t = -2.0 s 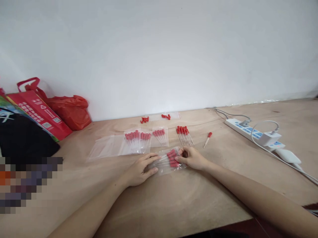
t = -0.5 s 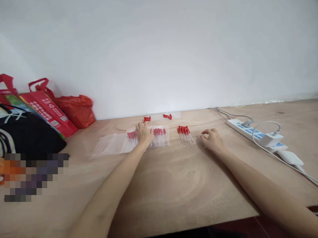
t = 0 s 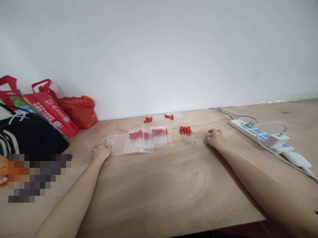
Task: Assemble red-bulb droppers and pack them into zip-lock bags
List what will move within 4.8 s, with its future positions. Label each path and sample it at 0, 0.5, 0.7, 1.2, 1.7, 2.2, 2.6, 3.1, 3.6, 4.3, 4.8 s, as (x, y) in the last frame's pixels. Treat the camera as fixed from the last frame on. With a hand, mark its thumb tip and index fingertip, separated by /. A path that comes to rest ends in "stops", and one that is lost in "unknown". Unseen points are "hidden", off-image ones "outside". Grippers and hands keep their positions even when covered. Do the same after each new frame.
clear zip-lock bag: (109, 142) (136, 138) (169, 166) (169, 164) stops
red-bulb dropper: (207, 136) (211, 134) (211, 132) (194, 145) (186, 148) (177, 158) (177, 157) (172, 164) (169, 165) stops
red-bulb dropper: hidden hidden hidden hidden hidden hidden hidden hidden (192, 135) (192, 134) (197, 142)
left hand: (110, 144)/(107, 145) (130, 142)/(133, 137) (162, 167)/(169, 161) (164, 173)/(171, 165) (164, 172)/(169, 157) (164, 173)/(168, 155) (160, 172)/(164, 156) (161, 175)/(165, 161) (159, 175)/(158, 171) stops
right hand: (209, 136)/(209, 133) (213, 136)/(213, 130) (210, 133)/(211, 129) (195, 138)/(199, 131) (189, 143)/(191, 143) (182, 159)/(185, 155) (183, 159)/(185, 155) (182, 159)/(183, 163) (184, 146)/(186, 149) (188, 130)/(192, 132) (196, 133)/(200, 133)

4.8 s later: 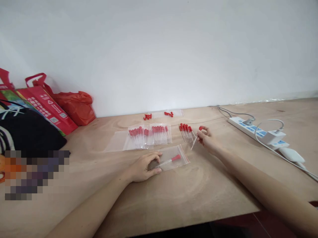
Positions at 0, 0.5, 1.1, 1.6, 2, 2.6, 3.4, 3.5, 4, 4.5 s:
red-bulb dropper: (196, 138) (177, 152) (175, 161) stops
red-bulb dropper: (192, 133) (192, 133) (192, 133) (192, 132) (196, 136) (178, 152) (169, 156) stops
red-bulb dropper: hidden hidden hidden hidden hidden hidden (189, 131) (189, 131) (189, 129) (197, 132)
left hand: (160, 170)/(159, 166) (160, 170)/(163, 155) (161, 170)/(163, 155) (161, 172)/(164, 157) (161, 171)/(164, 158) (160, 171)/(164, 155) (160, 170)/(159, 164) (160, 171)/(159, 163) (160, 171)/(163, 157) (160, 171)/(164, 157)
right hand: (196, 129)/(200, 129) (182, 149)/(182, 148) (180, 159)/(180, 160) (192, 133)/(194, 130) (197, 134)/(201, 126) (180, 151)/(184, 148) (188, 137)/(190, 135) (188, 133)/(191, 131) (186, 125)/(188, 127) (202, 122)/(203, 126)

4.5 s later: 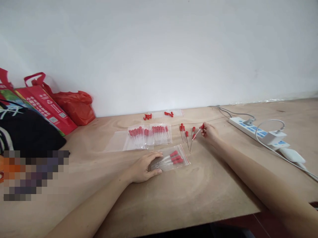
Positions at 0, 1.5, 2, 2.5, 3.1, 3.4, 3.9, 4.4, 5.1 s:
red-bulb dropper: (198, 132) (173, 155) (169, 155) (169, 155) hidden hidden hidden hidden hidden
red-bulb dropper: (192, 137) (192, 137) (192, 142) (200, 139) (185, 143) (189, 141) (177, 147) (171, 153) (168, 152)
right hand: (202, 122)/(203, 127) (177, 150)/(179, 149) (193, 134)/(196, 136) (197, 131)/(198, 132) (193, 135)/(196, 134) (194, 134)/(199, 133) (178, 146)/(181, 144) (175, 148)/(178, 148) (178, 145)/(180, 148)

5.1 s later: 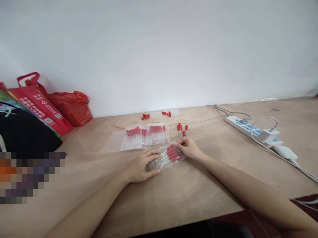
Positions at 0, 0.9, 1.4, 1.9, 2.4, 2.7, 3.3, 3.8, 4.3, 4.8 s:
clear zip-lock bag: (167, 157) (152, 133) stops
clear zip-lock bag: (114, 141) (114, 141) (117, 137) (111, 135) (167, 167) (170, 165) (170, 159) stops
red-bulb dropper: (184, 136) (184, 136) (185, 138) (186, 136) (187, 137) (193, 136) (185, 143) (184, 146) (178, 155) (173, 159)
left hand: (159, 171)/(163, 157) (155, 126)/(149, 123) (115, 136)/(112, 134) (104, 140)/(107, 141) (159, 162)/(164, 155) (161, 176)/(168, 162) (162, 171)/(163, 152) (162, 172)/(163, 153) (162, 171)/(163, 153) (160, 173)/(163, 159)
right hand: (175, 145)/(178, 147) (192, 134)/(192, 134) (184, 138)/(188, 135) (185, 142)/(186, 137) (189, 141)/(186, 133) (189, 139)/(195, 124) (188, 137)/(190, 137) (188, 142)/(190, 138) (182, 156)/(185, 151) (183, 154)/(182, 157)

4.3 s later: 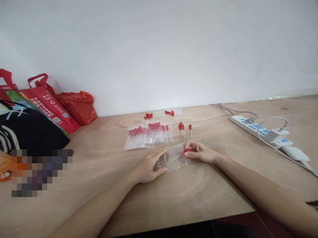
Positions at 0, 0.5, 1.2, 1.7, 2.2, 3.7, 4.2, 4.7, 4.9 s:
red-bulb dropper: (182, 154) (177, 158) stops
red-bulb dropper: (190, 132) (190, 132) (191, 130) (199, 139) (197, 141) (176, 157) stops
left hand: (166, 169)/(167, 152) (164, 172)/(166, 158) (163, 169)/(169, 161) (163, 167)/(168, 158) (163, 168)/(167, 155) (163, 167)/(168, 160) stops
right hand: (186, 155)/(189, 151) (187, 154)/(186, 156) (186, 131)/(189, 125) (196, 137)/(201, 130) (195, 137)/(199, 132) (187, 146)/(192, 151) (179, 128)/(184, 128) unknown

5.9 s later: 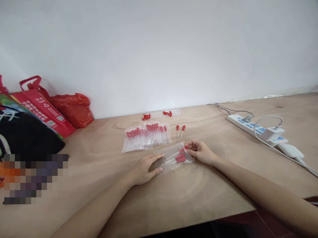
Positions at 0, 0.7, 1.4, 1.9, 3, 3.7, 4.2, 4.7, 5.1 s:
red-bulb dropper: (182, 132) (182, 132) (195, 138) (194, 140) (173, 155) (169, 153) (169, 153) (169, 153) hidden
red-bulb dropper: (177, 132) (177, 132) (177, 132) (177, 132) (177, 132) (178, 130) (194, 134) (188, 142) (179, 149)
left hand: (162, 169)/(165, 156) (161, 169)/(162, 164) (161, 169)/(163, 163) (161, 169)/(164, 159) (162, 169)/(165, 158) (161, 170)/(167, 164) (161, 170)/(163, 167) (161, 170)/(162, 166) (161, 170)/(161, 160)
right hand: (184, 151)/(186, 149) (186, 134)/(187, 133) (197, 131)/(196, 129) (197, 136)/(200, 134) (181, 152)/(180, 152) (175, 132)/(180, 128) (191, 130)/(195, 124) (189, 140)/(192, 137) (181, 152)/(184, 151)

